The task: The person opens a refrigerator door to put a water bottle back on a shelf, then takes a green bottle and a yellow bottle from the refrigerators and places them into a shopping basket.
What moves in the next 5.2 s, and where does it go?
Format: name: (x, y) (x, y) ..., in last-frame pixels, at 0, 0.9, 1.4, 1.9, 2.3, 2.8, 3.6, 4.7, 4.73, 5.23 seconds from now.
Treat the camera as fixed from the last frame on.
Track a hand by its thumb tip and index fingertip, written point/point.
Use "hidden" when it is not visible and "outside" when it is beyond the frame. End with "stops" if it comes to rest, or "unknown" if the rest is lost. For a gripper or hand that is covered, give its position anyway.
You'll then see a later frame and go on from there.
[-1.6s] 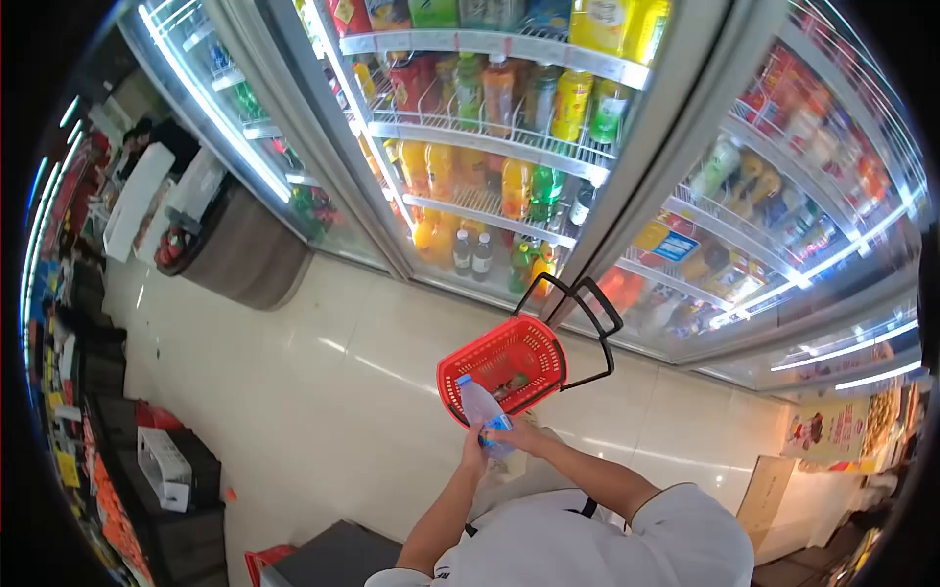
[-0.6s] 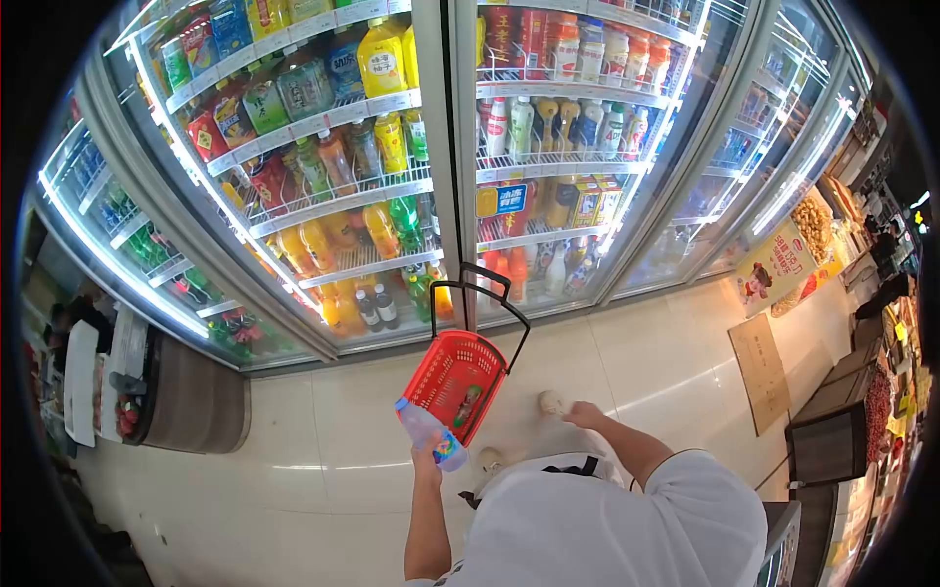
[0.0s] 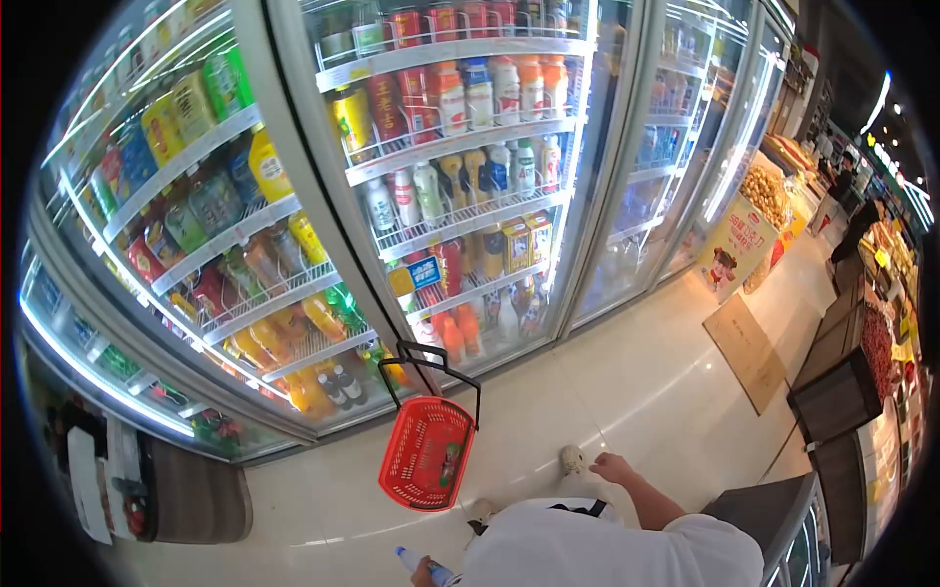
clear water bottle with blue cap and label: (426, 568) (529, 447) (593, 358) (622, 268) (625, 234) (633, 229) (618, 429) (603, 499) (604, 499) (581, 434)
glass refrigerator door: (661, 139) (661, 139) (661, 139) (661, 139) (661, 139) (661, 139) (661, 139) (667, 137) (671, 137) (754, 163)
left hand: (431, 547)/(427, 548) (536, 434)/(539, 437) (603, 346)/(608, 356) (622, 252)/(637, 256) (610, 218)/(643, 222) (630, 214)/(643, 213) (612, 409)/(617, 422) (601, 481)/(612, 486) (602, 480)/(613, 486) (592, 418)/(585, 434)
right hand: (588, 468)/(597, 463) (689, 415)/(690, 418) (686, 448)/(684, 454) (690, 390)/(688, 396) (692, 315)/(690, 318) (716, 335)/(716, 341) (679, 319)/(679, 324) (632, 170)/(635, 175) (634, 170)/(637, 174) (737, 250)/(739, 242)

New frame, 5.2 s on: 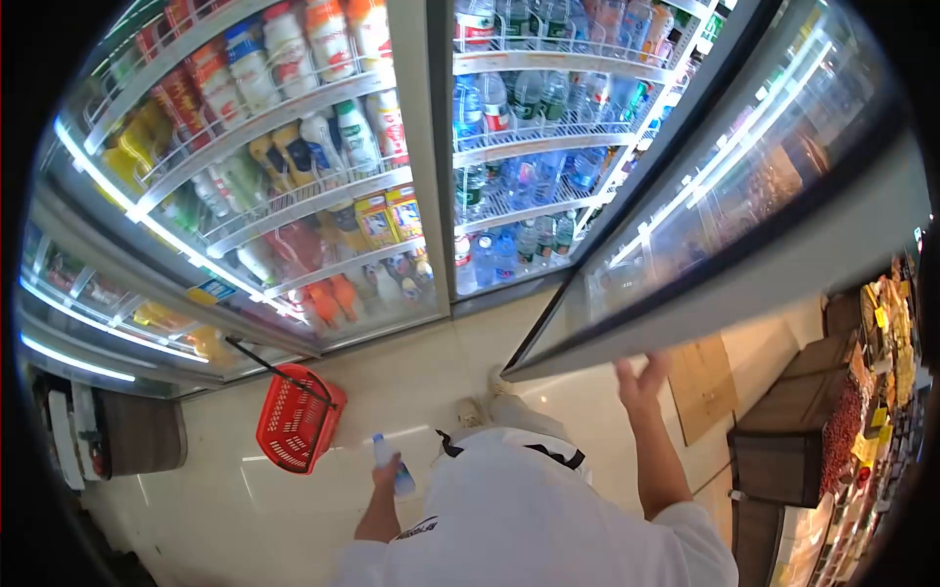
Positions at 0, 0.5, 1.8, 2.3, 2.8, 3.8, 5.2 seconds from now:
clear water bottle with blue cap and label: (392, 464) (470, 322) hidden hidden (442, 105) hidden hidden
glass refrigerator door: (749, 183) (753, 242) hidden hidden hidden (730, 233) (544, 132)
left hand: (400, 455)/(395, 465) (478, 316)/(473, 313) unknown
right hand: (619, 360)/(636, 341) (768, 382)/(770, 378) unknown

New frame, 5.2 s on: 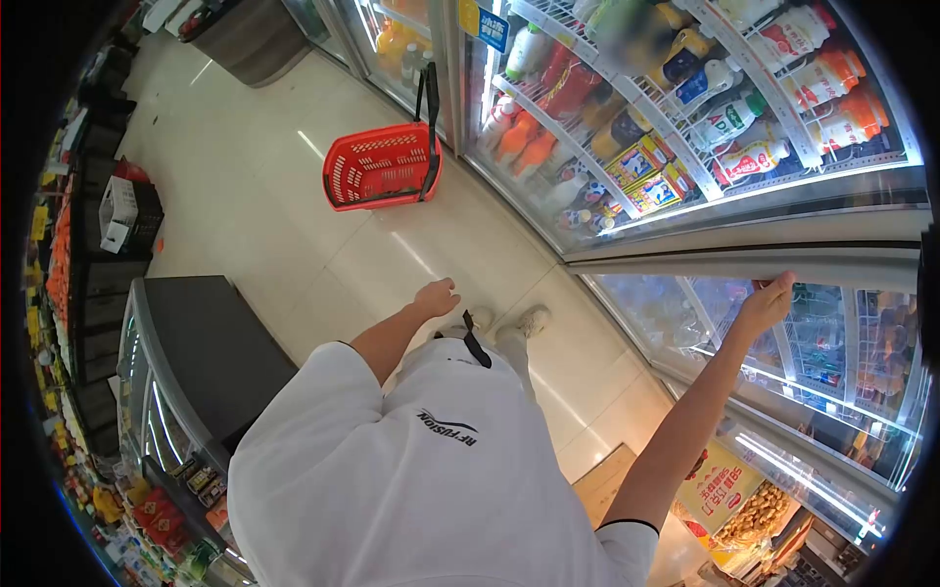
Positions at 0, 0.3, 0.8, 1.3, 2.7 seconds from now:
glass refrigerator door: (808, 345) (802, 347) (791, 355) (796, 332) (734, 276)
left hand: (456, 298)/(449, 288) (414, 300)/(407, 292) (365, 354)/(359, 352) (343, 277)/(340, 285) (296, 158)/(296, 161)
right hand: (790, 276)/(775, 266) (790, 275)/(776, 266) (783, 270)/(780, 268) (779, 270)/(791, 278) (500, 145)/(518, 146)

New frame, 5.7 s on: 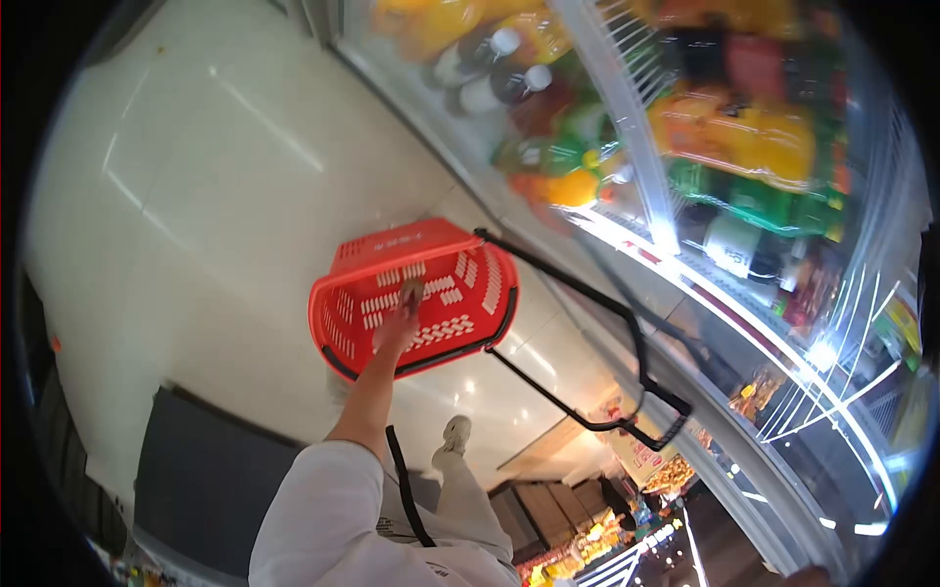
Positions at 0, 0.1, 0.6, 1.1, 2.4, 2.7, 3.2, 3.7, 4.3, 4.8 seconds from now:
green-capped drink bottle: (410, 298) (415, 314) (385, 403) (260, 523) (466, 524) (368, 526) (371, 544) (595, 565) (591, 568) (624, 555)
left hand: (414, 321)/(409, 309) (417, 340)/(413, 324) (378, 443)/(353, 415) (277, 540)/(239, 517) (447, 554)/(426, 536) (364, 546)/(336, 528) (381, 552)/(354, 540) outside/(587, 580) (601, 583)/(607, 576) (643, 560)/(641, 555)

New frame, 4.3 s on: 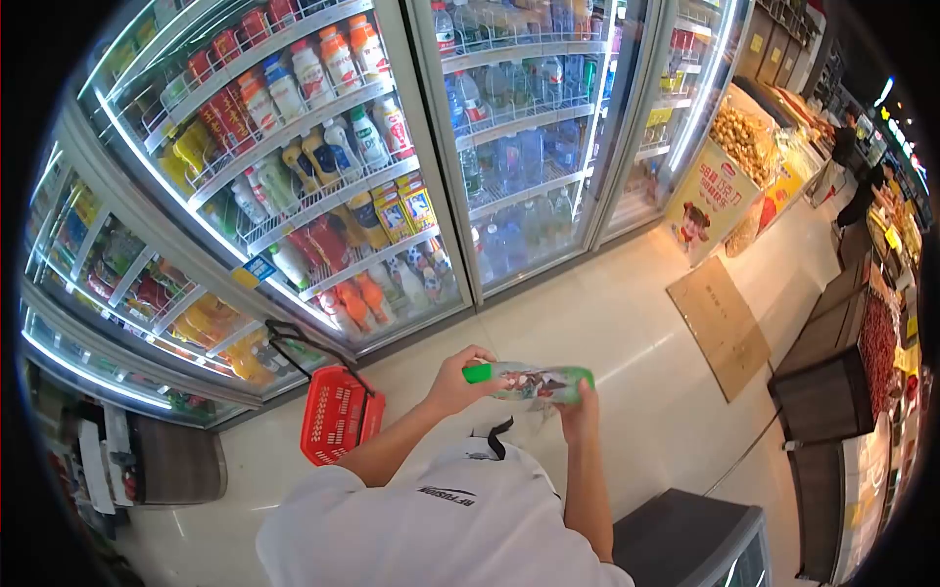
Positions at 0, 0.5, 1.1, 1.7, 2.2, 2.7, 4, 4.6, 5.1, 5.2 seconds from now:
glass refrigerator door: (524, 103) (524, 103) (524, 103) (524, 103) (524, 103) (524, 103) (524, 103) (528, 82) (548, 80) (546, 75)
green-capped drink bottle: (529, 383) (597, 287) (675, 264) (673, 273) (580, 214) (470, 187) (442, 165) (403, 173) (315, 220) (302, 235)
left hand: (503, 382)/(493, 364) (604, 246)/(595, 253) (689, 231)/(679, 233) (690, 243)/(681, 246) (586, 216)/(582, 205) (479, 180)/(468, 175) (461, 160)/(432, 164) (422, 169)/(394, 170) (330, 217)/(306, 213) (314, 231)/(295, 229)
right hand: (585, 381)/(570, 372) (602, 331)/(592, 312) (676, 307)/(662, 293) (677, 319)/(657, 305) (617, 238)/(570, 245) (500, 205)/(479, 220) (467, 124)/(466, 120) (434, 111)/(443, 115) stops

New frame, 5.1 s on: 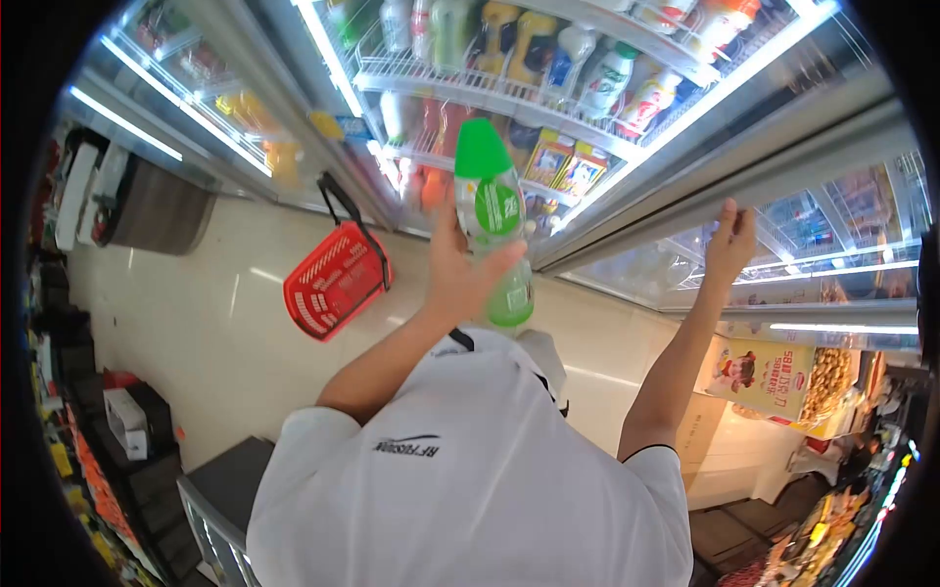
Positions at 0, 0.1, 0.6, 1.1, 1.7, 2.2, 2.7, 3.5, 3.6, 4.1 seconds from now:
glass refrigerator door: (808, 249) (811, 243) (799, 241) (795, 250) (781, 271) (756, 364) (758, 400) (777, 429) stops
green-capped drink bottle: (493, 223) (453, 224) (365, 205) (372, 196) (377, 207) (532, 195) (657, 247) (755, 331) (757, 332) (782, 324)
left hand: (521, 249)/(484, 190) (479, 244)/(447, 195) (381, 224)/(361, 187) (385, 217)/(371, 185) (390, 212)/(379, 186) (545, 206)/(532, 186) (659, 268)/(658, 237) (761, 339)/(757, 321) (764, 339)/(758, 322) (789, 301)/(787, 324)
right hand: (728, 203)/(731, 205) (728, 202)/(730, 205) (730, 189)/(722, 207) (728, 185)/(721, 205) (738, 219)/(727, 228) (742, 432)/(739, 415) (745, 483)/(743, 506) (752, 519)/(759, 529) stops

